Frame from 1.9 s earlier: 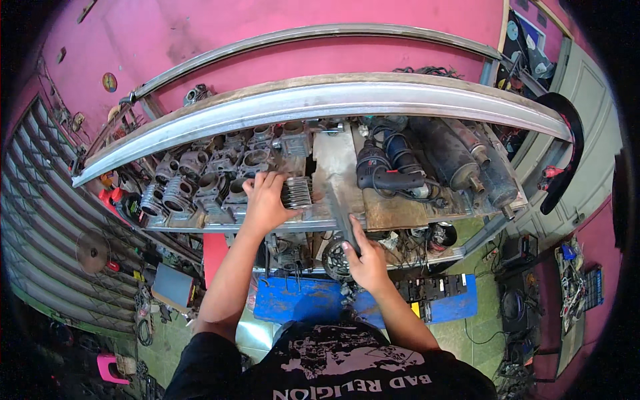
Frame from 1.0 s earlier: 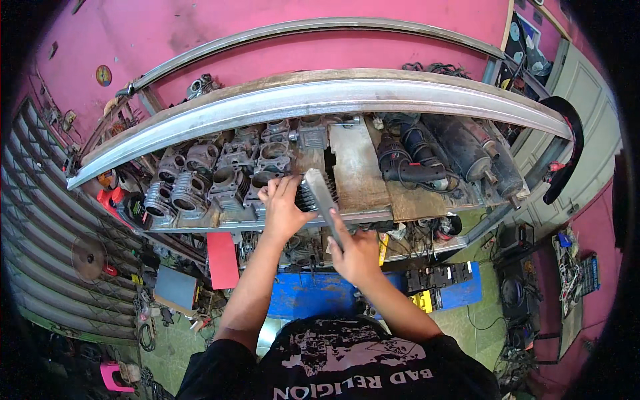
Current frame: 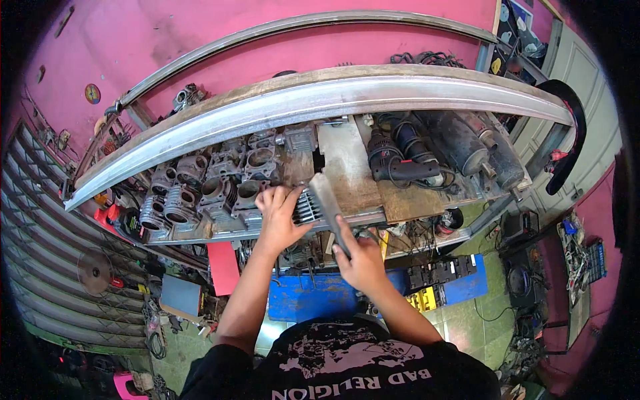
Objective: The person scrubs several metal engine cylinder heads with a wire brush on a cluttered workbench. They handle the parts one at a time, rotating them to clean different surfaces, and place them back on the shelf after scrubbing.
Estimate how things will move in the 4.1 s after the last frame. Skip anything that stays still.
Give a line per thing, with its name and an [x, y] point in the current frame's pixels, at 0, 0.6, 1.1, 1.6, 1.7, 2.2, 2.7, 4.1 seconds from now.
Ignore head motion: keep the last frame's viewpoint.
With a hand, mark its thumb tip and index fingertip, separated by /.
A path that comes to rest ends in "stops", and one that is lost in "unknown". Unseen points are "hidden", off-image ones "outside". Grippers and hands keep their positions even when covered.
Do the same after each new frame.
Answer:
finned metal engine cylinder: [304, 205] [304, 204] [311, 196] [312, 194] [312, 194] [319, 182] [322, 180] [313, 192]
wire brush: [331, 211] [331, 211] [348, 202] [349, 202] [347, 203] [347, 196] [361, 190] [327, 189]
left hand: [313, 221]/[304, 186] [313, 221]/[305, 184] [312, 216]/[306, 178] [311, 216]/[306, 179] [312, 215]/[307, 178] [318, 203]/[305, 167] [310, 199]/[305, 156] [308, 209]/[298, 172]
right hand: [340, 244]/[343, 212] [338, 243]/[347, 212] [353, 221]/[355, 205] [351, 221]/[354, 201] [349, 221]/[352, 203] [347, 219]/[352, 199] [358, 221]/[372, 195] [333, 220]/[339, 187]

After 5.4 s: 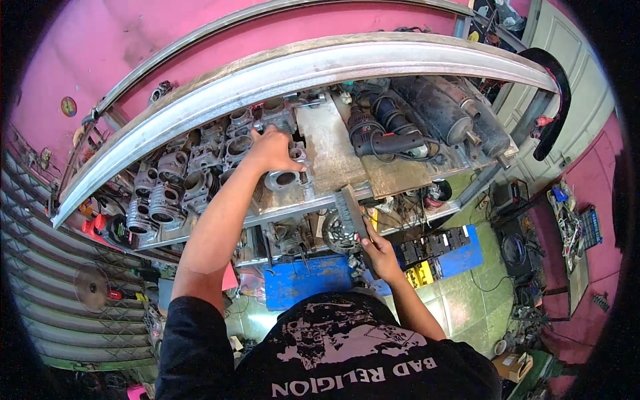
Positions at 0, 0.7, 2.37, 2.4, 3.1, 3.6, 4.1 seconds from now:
finned metal engine cylinder: [286, 172] [290, 171] [296, 159] [298, 159] [297, 155] [293, 159] [315, 173]
wire brush: [355, 217] [302, 156] [324, 188] [331, 196] [348, 174] [336, 204] [322, 184]
left hand: [300, 175]/[287, 146] [298, 190]/[285, 154] [298, 184]/[280, 149] [298, 185]/[281, 149] [293, 180]/[275, 148] [295, 155]/[277, 156] [291, 166]/[291, 188]
right hand: [361, 241]/[364, 220] [310, 185]/[312, 151] [336, 225]/[339, 191] [341, 226]/[344, 192] [354, 197]/[358, 171] [342, 233]/[350, 203] [337, 219]/[337, 184]

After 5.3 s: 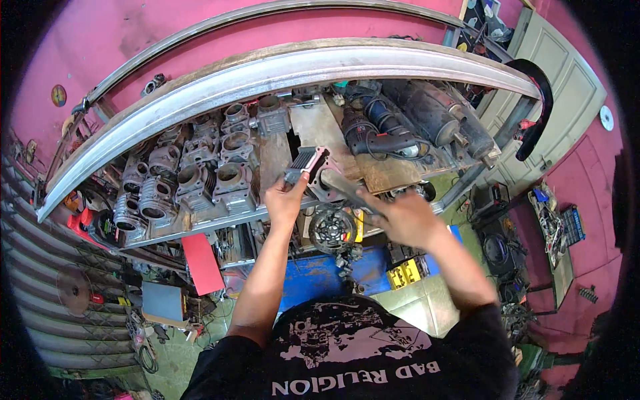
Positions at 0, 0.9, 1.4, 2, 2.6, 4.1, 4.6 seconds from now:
finned metal engine cylinder: [317, 172] [315, 172] [318, 170] [320, 168] [326, 171] [326, 153] [324, 156]
wire brush: [350, 190] [335, 185] [338, 179] [335, 182] [345, 186] [349, 180] [353, 186]
left hand: [302, 174]/[299, 180] [309, 179]/[297, 183] [314, 177]/[295, 176] [311, 175]/[292, 176] [318, 183]/[305, 186] [328, 159]/[308, 157] [325, 160]/[308, 160]
right hand: [374, 222]/[360, 193] [378, 204]/[358, 184] [355, 195]/[353, 181] [372, 206]/[368, 188] [360, 205]/[371, 201] [370, 206]/[374, 186] [366, 211]/[372, 208]

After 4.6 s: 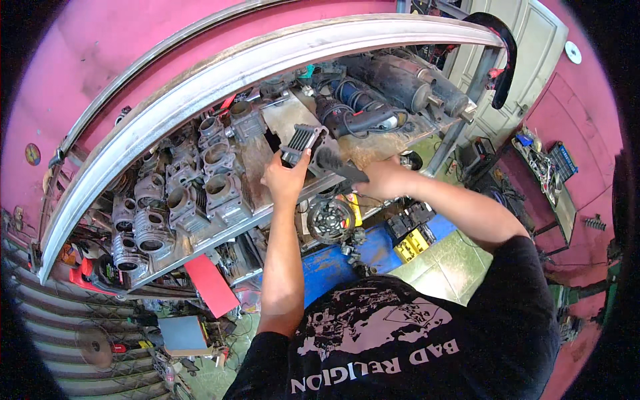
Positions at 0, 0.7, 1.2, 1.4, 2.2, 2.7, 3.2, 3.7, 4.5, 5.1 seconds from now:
finned metal engine cylinder: [306, 147] [300, 154] [294, 161] [289, 165] [287, 177] [279, 168] [274, 176] [267, 167] [260, 144] [258, 136]
wire brush: [342, 168] [364, 155] [337, 145] [325, 140] [330, 145] stops
left hand: [307, 150]/[290, 155] [290, 160]/[283, 176] [286, 173]/[285, 186] [280, 177]/[280, 190] [290, 200]/[266, 174] [275, 197]/[261, 161] [264, 203]/[259, 179] [263, 194]/[257, 172] [257, 160]/[252, 152] [251, 150]/[248, 143]
right hand: [360, 190]/[365, 186] [375, 173]/[381, 158] [352, 159]/[348, 149] [340, 151]/[333, 143] [322, 176]/[285, 157] [307, 178]/[289, 147] [301, 180]/[286, 169] [291, 178]/[277, 165] [280, 149]/[269, 138] [273, 137]/[268, 131]

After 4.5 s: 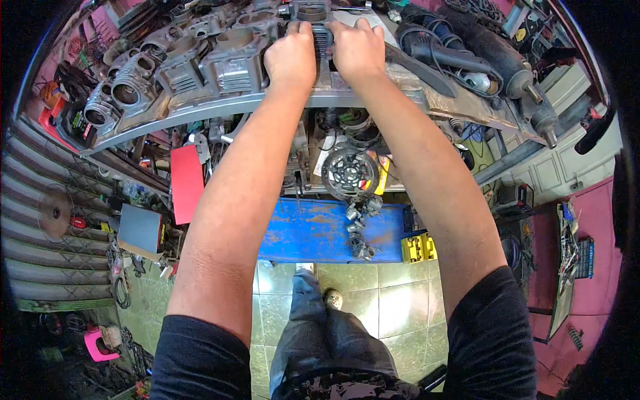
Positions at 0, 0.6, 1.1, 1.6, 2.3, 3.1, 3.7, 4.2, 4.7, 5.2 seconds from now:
wire brush: [405, 62] [405, 62] [405, 62] [405, 62] [406, 61] [329, 96] [282, 40] [261, 15] [259, 30] [260, 22]
left hand: [302, 43]/[301, 33] [301, 31]/[302, 23] [310, 36]/[307, 22] [295, 322]/[289, 315] [302, 240]/[300, 228] [328, 119]/[326, 111] [275, 46]/[277, 63] [206, 32]/[198, 29] [209, 47]/[202, 45] [214, 30]/[199, 11]
right hand: [337, 44]/[330, 27] [335, 30]/[331, 23] [330, 46]/[327, 17] [400, 326]/[402, 317] [424, 104]/[437, 97] [367, 137]/[362, 127] [352, 78]/[352, 51] [316, 21]/[312, 10] [302, 31]/[298, 18] [320, 48]/[318, 24]

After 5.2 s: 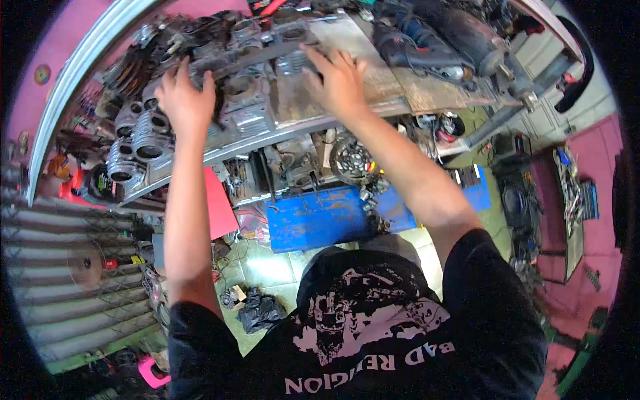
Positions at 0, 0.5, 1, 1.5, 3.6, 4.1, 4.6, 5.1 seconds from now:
black motorcycle battery: [430, 182] [430, 182] [430, 182] [430, 182] [412, 154] [361, 68] [356, 75] [311, 80]
left hand: [213, 78]/[193, 63] [361, 244]/[359, 229] [402, 239]/[400, 217] [406, 194]/[422, 174] [382, 178]/[401, 180] [359, 77]/[342, 47] [346, 84]/[332, 55] [295, 82]/[259, 70]
right hand: [312, 76]/[305, 55] [418, 261]/[425, 246] [414, 244]/[426, 228] [421, 204]/[430, 190] [427, 179]/[424, 176] [388, 76]/[372, 42] [422, 132]/[424, 115] [438, 199]/[442, 184]

